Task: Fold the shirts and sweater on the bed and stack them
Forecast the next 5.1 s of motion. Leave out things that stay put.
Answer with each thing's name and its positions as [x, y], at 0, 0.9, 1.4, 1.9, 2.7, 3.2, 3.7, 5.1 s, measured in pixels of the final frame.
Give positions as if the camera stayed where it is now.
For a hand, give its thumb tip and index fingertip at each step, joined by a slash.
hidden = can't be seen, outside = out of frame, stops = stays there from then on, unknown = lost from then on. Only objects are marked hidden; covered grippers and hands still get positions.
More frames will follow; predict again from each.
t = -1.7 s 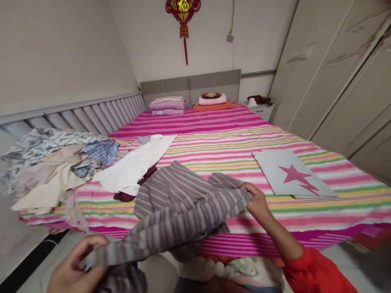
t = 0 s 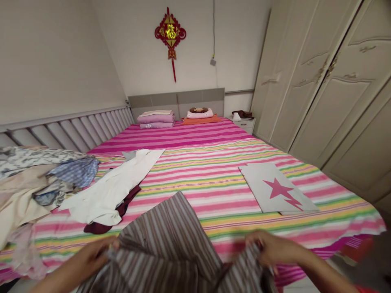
gray-brown striped short-sleeve shirt: [174, 256] [191, 171] [190, 186] [192, 188] [190, 198] [190, 194] [189, 194] [190, 184]
left hand: [116, 252]/[117, 253] [144, 189]/[149, 182] [131, 219]/[137, 209] [177, 230]/[174, 233] [153, 230]/[150, 232] [114, 214]/[113, 213] [127, 214]/[120, 206] [157, 181]/[156, 178]
right hand: [259, 268]/[252, 258] [255, 180]/[251, 180] [263, 212]/[256, 210] [234, 222]/[232, 225] [249, 221]/[254, 226] [266, 202]/[270, 205] [272, 205]/[275, 204] [223, 175]/[224, 170]

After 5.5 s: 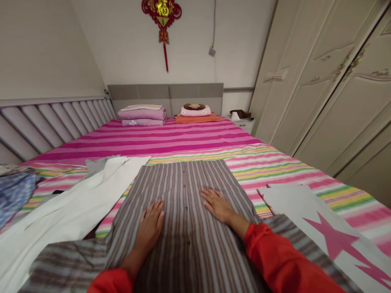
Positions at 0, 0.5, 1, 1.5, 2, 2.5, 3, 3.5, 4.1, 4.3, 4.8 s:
gray-brown striped short-sleeve shirt: [186, 225] [186, 225] [186, 225] [186, 225] [186, 225] [186, 225] [186, 225] [186, 225] [186, 225] [186, 225] [188, 258]
left hand: [161, 213]/[163, 203] [161, 215]/[163, 203] [162, 215]/[164, 204] [181, 214]/[186, 203] [176, 178]/[178, 173] [172, 195]/[171, 187] [138, 251]/[140, 233] [158, 262]/[160, 243] [145, 288]/[148, 263] outside outside
right hand: [203, 203]/[198, 194] [193, 187]/[189, 180] [217, 172]/[220, 168] [200, 200]/[200, 190] [201, 201]/[200, 191] [201, 200]/[200, 190] [202, 200]/[201, 191] [202, 205]/[204, 193] outside/[250, 264] outside outside

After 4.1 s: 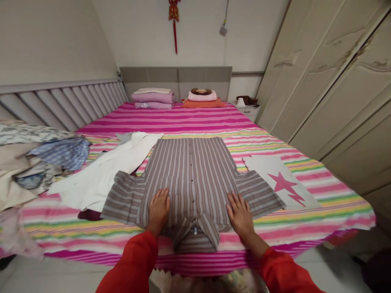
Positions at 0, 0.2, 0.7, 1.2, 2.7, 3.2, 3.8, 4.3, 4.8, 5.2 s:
gray-brown striped short-sleeve shirt: [192, 184] [192, 184] [192, 184] [215, 187] [235, 207] [153, 193] [189, 186] [191, 194] [186, 196] [182, 201]
left hand: [168, 198]/[168, 190] [158, 214]/[158, 204] [152, 205]/[146, 218] [214, 231]/[204, 241] [186, 167]/[191, 165] unknown
right hand: [228, 205]/[228, 194] [243, 226]/[241, 212] [202, 240]/[202, 232] [204, 246]/[199, 234] [328, 271]/[309, 243] unknown

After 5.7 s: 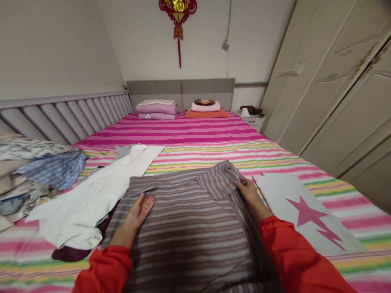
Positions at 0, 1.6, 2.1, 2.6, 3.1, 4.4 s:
gray-brown striped short-sleeve shirt: [186, 228] [185, 224] [189, 225] [190, 223] [185, 218] [184, 231]
left hand: [144, 195]/[148, 194] [135, 184]/[139, 182] [135, 195]/[135, 191] [189, 202]/[188, 186] [212, 209]/[219, 202] [188, 232]/[190, 219]
right hand: [233, 178]/[239, 181] [232, 176]/[231, 177] [237, 182]/[237, 184] [244, 194]/[244, 194] [244, 195]/[246, 199] [214, 242]/[211, 224]

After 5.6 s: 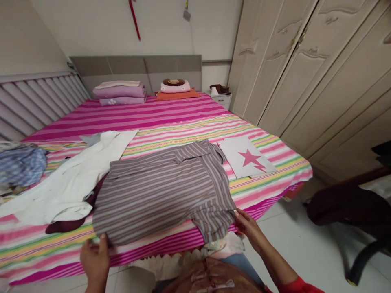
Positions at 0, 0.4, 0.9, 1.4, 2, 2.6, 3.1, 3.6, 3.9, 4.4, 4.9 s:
gray-brown striped short-sleeve shirt: [166, 191] [168, 194] [168, 176] [165, 171] [165, 172] [159, 172] [162, 171] [166, 170] stops
left hand: [106, 231]/[100, 229] [121, 234]/[118, 235] [95, 212]/[91, 213] [100, 193]/[98, 187] [144, 180]/[143, 175] [191, 155]/[191, 149] [192, 173]/[195, 165] [171, 177]/[172, 169] [157, 179]/[160, 173] [115, 173]/[112, 178] [120, 164]/[117, 162]
right hand: [234, 211]/[234, 209] [222, 218]/[219, 217] [224, 171]/[225, 171] [202, 144]/[203, 143] [196, 162]/[196, 160] [199, 167]/[199, 161] unknown

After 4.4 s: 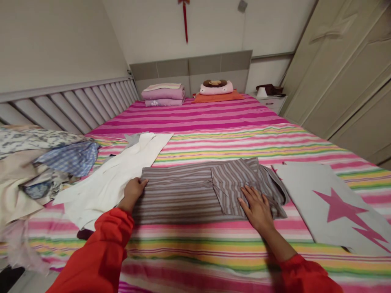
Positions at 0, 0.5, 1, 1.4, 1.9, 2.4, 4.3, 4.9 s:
gray-brown striped short-sleeve shirt: [202, 194] [203, 194] [201, 192] [201, 192] [201, 192] [197, 197] [180, 194] [220, 216]
left hand: [146, 179]/[142, 184] [151, 171]/[149, 167] [164, 172]/[164, 167] [194, 187]/[194, 178] [195, 221]/[196, 206] [241, 197]/[239, 184] [182, 203]/[177, 194] [220, 204]/[211, 196]
right hand: [240, 198]/[240, 188] [240, 198]/[240, 188] [240, 198]/[239, 188] [239, 196]/[238, 187] [266, 204]/[278, 194] [279, 194]/[276, 194] [221, 185]/[223, 184] [278, 210]/[276, 199]

